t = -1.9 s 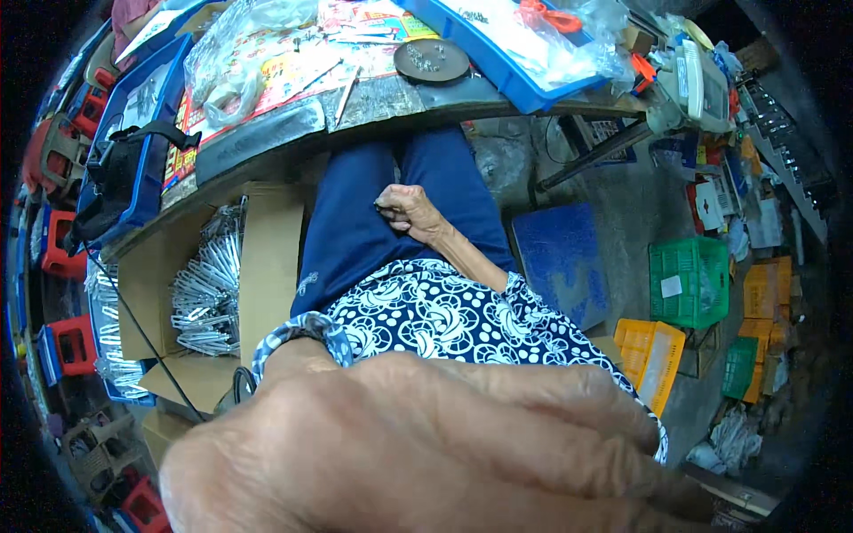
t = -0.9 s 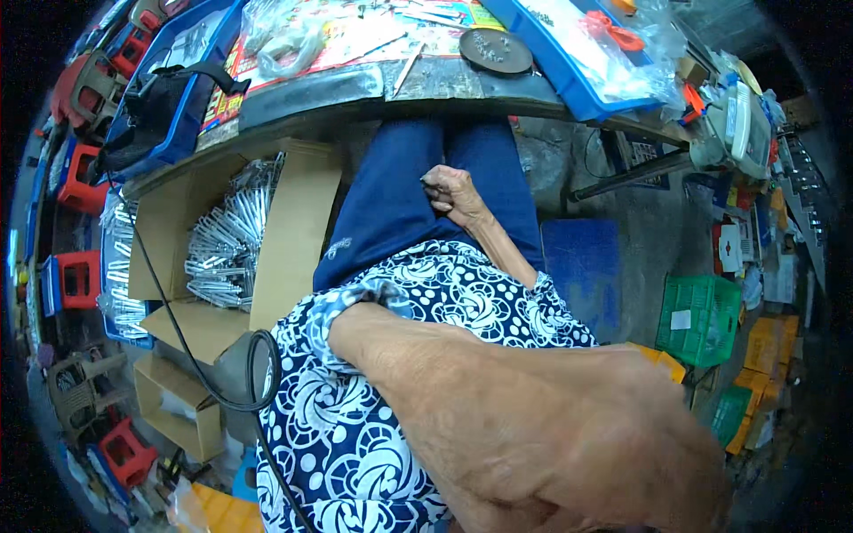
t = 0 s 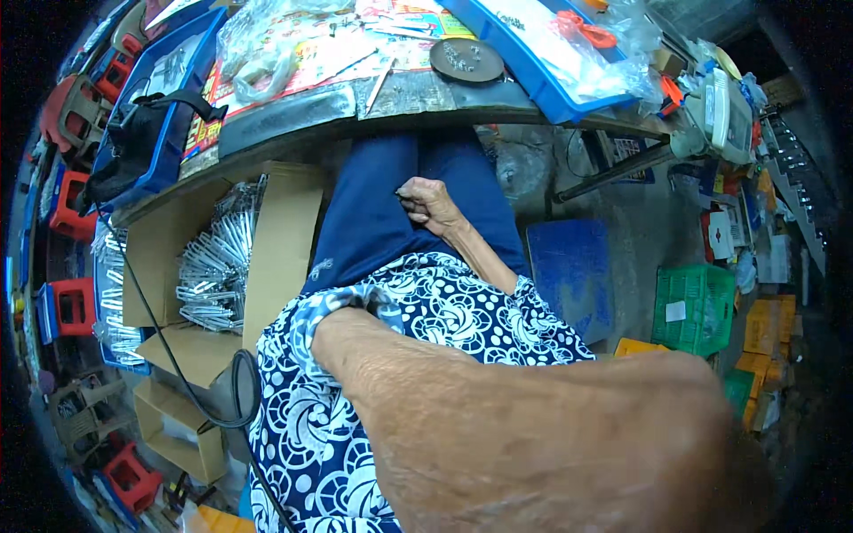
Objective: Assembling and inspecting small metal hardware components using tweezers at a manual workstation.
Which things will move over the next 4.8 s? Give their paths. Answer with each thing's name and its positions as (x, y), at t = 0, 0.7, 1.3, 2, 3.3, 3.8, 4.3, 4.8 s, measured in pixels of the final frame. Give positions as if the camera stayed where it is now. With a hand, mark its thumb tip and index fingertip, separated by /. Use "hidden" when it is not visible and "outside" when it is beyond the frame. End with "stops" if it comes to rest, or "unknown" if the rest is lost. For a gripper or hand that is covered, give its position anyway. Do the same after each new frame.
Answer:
left hand: (562, 471)/(660, 417) outside/(746, 489) (618, 484)/(694, 449) (550, 461)/(641, 427) (458, 130)/(470, 124) (277, 93)/(284, 87) (258, 75)/(259, 70) (264, 70)/(260, 69)
right hand: (402, 191)/(408, 196) (401, 192)/(404, 196) (399, 192)/(404, 196) (400, 192)/(402, 194) (398, 200)/(401, 205) (396, 200)/(400, 204) (398, 190)/(402, 194) (402, 158)/(405, 163)

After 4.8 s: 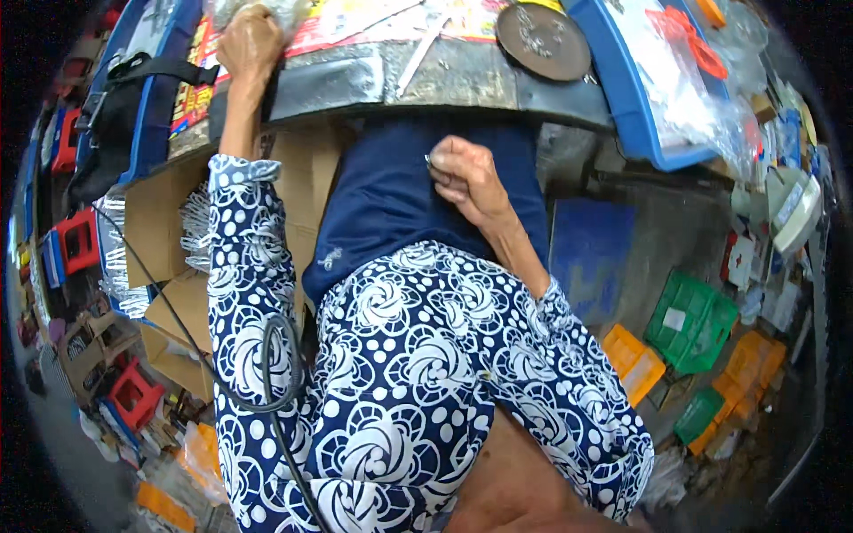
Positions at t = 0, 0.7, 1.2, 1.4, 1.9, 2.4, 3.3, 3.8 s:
flat silver metal arm: (386, 19) (386, 19) (386, 19) (386, 19) (386, 19) (386, 19) (392, 12) (398, 4)
crumpled clear plastic bag: (268, 11) outside outside (252, 1) (248, 8) stops
small metal fastener: (428, 159) (453, 100) (461, 106) (453, 106) (452, 110) stops
left hand: (269, 12)/(266, 9) (271, 20)/(261, 23) (264, 21)/(263, 15) (244, 25)/(246, 15) (325, 12)/(333, 4) (362, 15)/(366, 11) (363, 21)/(358, 17) (357, 18)/(357, 8)
right hand: (438, 155)/(440, 161) (470, 100)/(471, 103) (476, 104)/(476, 102) (469, 109)/(468, 101) (468, 110)/(466, 102) (467, 111)/(468, 106) (462, 113)/(462, 109) (461, 116)/(459, 116)

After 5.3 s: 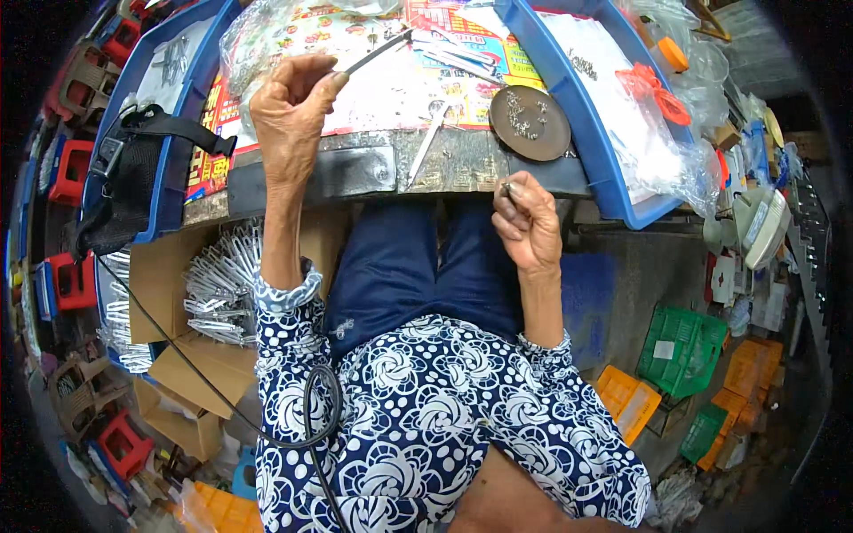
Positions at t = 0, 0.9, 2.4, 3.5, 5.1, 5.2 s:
flat silver metal arm: (373, 53) (358, 112) (395, 162) (406, 158) (428, 173) (432, 174)
small metal fastener: (507, 189) (514, 189) (430, 132) (424, 131) (439, 144) (443, 145)
left hand: (343, 77)/(333, 65) (313, 67)/(328, 61) (385, 122)/(399, 115) (396, 122)/(409, 118) (416, 147)/(426, 134) (419, 148)/(431, 134)
right hand: (516, 189)/(513, 188) (526, 191)/(521, 189) (441, 137)/(436, 139) (437, 130)/(434, 132) (454, 145)/(445, 144) (453, 145)/(444, 145)

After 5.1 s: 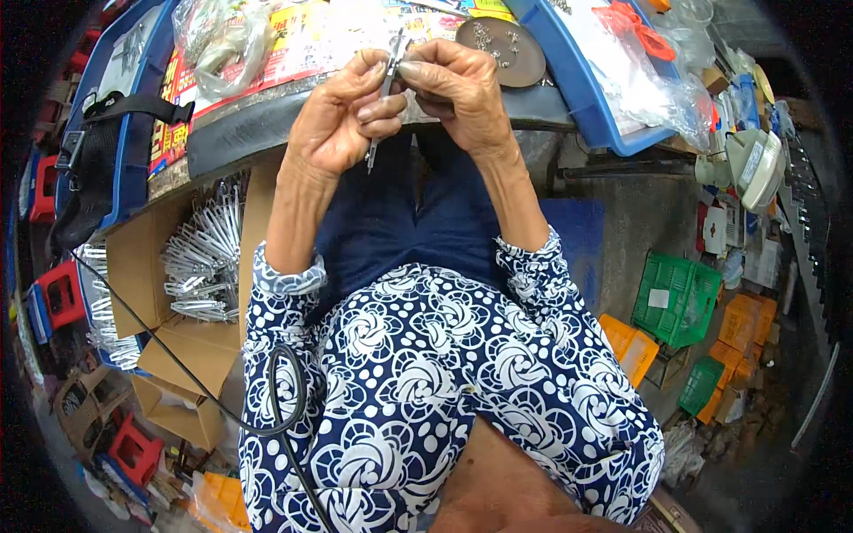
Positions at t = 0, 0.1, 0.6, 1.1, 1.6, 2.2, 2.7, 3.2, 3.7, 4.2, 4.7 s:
flat silver metal arm: (385, 93) (390, 95) (399, 92) (415, 108) (414, 93) (392, 88) (385, 66) (389, 88) (347, 109) (365, 121) (365, 127)
small metal fastener: (399, 67) (404, 68) (413, 77) (430, 101) (427, 79) (399, 73) hidden hidden hidden hidden hidden
left hand: (374, 73)/(385, 60) (377, 74)/(390, 60) (392, 71)/(397, 60) (412, 89)/(417, 84) (412, 72)/(429, 70) (393, 67)/(398, 76) (391, 71)/(397, 85) (384, 98)/(390, 99) (342, 119)/(348, 115) (364, 127)/(362, 124) (363, 137)/(364, 133)
right hand: (414, 65)/(406, 68) (414, 67)/(405, 69) (427, 71)/(421, 74) (434, 94)/(436, 86) (428, 67)/(429, 58) (406, 70)/(407, 69) (397, 47)/(395, 61) (389, 68)/(391, 73) (416, 169)/(410, 160) (628, 527)/(612, 510) (670, 515)/(647, 508)

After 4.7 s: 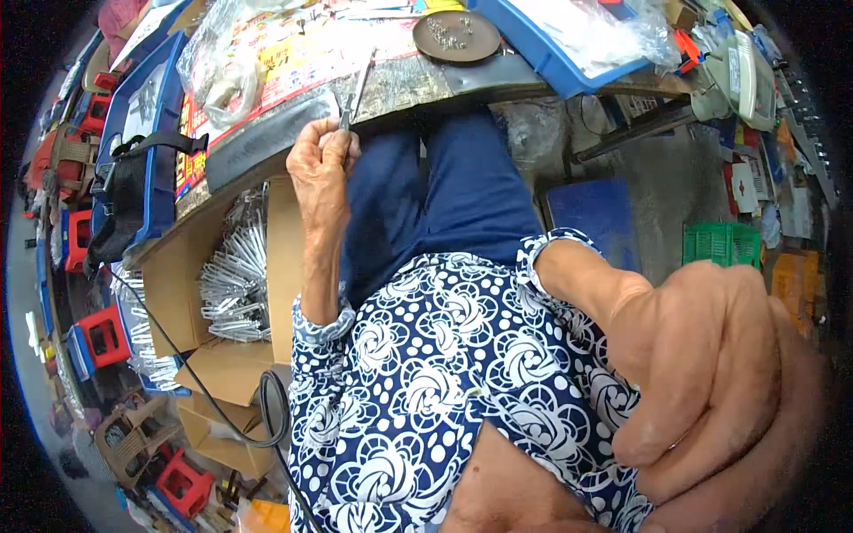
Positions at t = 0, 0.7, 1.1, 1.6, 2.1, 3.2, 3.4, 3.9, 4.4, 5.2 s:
flat silver metal arm: (345, 120) (346, 122) (346, 110) (342, 111) (340, 94) (307, 87) (306, 83) (307, 90) stops
left hand: (345, 129)/(346, 126) (345, 131)/(346, 128) (347, 121)/(349, 116) (345, 118)/(347, 115) (337, 103)/(339, 99) (309, 93)/(313, 91) stops
right hand: (742, 452)/(706, 453) (727, 501)/(703, 488) (705, 499)/(681, 485) (785, 422)/(768, 422) (632, 338)/(612, 347) (414, 88)/(409, 85) (414, 87)/(409, 82) (418, 91)/(413, 87) (416, 86)/(411, 82) (323, 7)/(317, 0)

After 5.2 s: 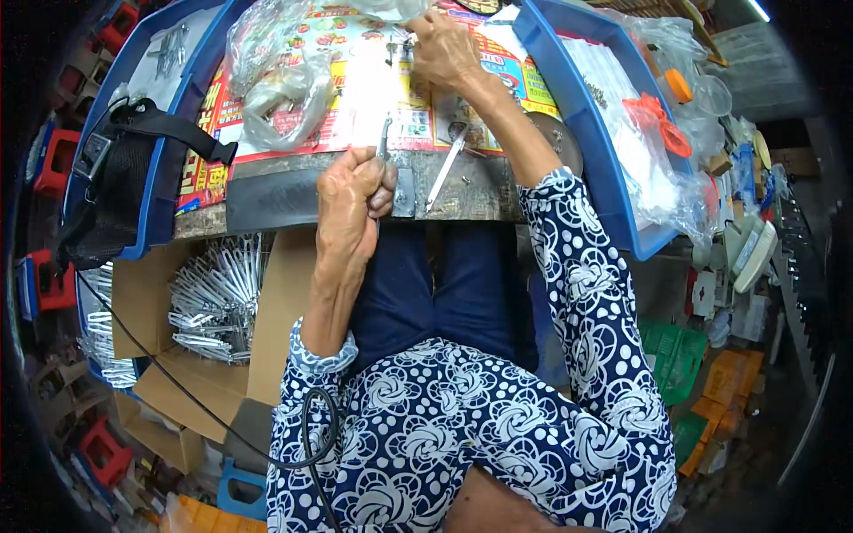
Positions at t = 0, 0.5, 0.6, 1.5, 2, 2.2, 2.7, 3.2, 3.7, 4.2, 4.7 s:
flat silver metal arm: (382, 153) (376, 158) (373, 161) (382, 168) (395, 158) (400, 159) (433, 176) (443, 176) (433, 189) (430, 189) (435, 199)
thin metal pin: hidden hidden hidden (399, 160) (407, 164) (413, 167) (435, 189) (441, 184) (433, 195) (430, 196) (431, 201)
left hand: (382, 160)/(381, 153) (374, 157)/(376, 152) (371, 156)/(372, 154) (375, 158)/(372, 162) (393, 155)/(394, 159) (400, 159)/(402, 157) (429, 185)/(429, 178) (437, 189)/(437, 177) (423, 200)/(429, 192) (421, 202)/(427, 193) (424, 209)/(429, 202)
right hand: (421, 40)/(418, 27) (405, 50)/(396, 42) (402, 54)/(395, 44) (420, 173)/(412, 163) (428, 178)/(418, 169) (430, 179)/(420, 169) (447, 194)/(447, 187) (460, 195)/(448, 189) (449, 205)/(442, 201) (453, 208)/(438, 209) (451, 212)/(440, 214)

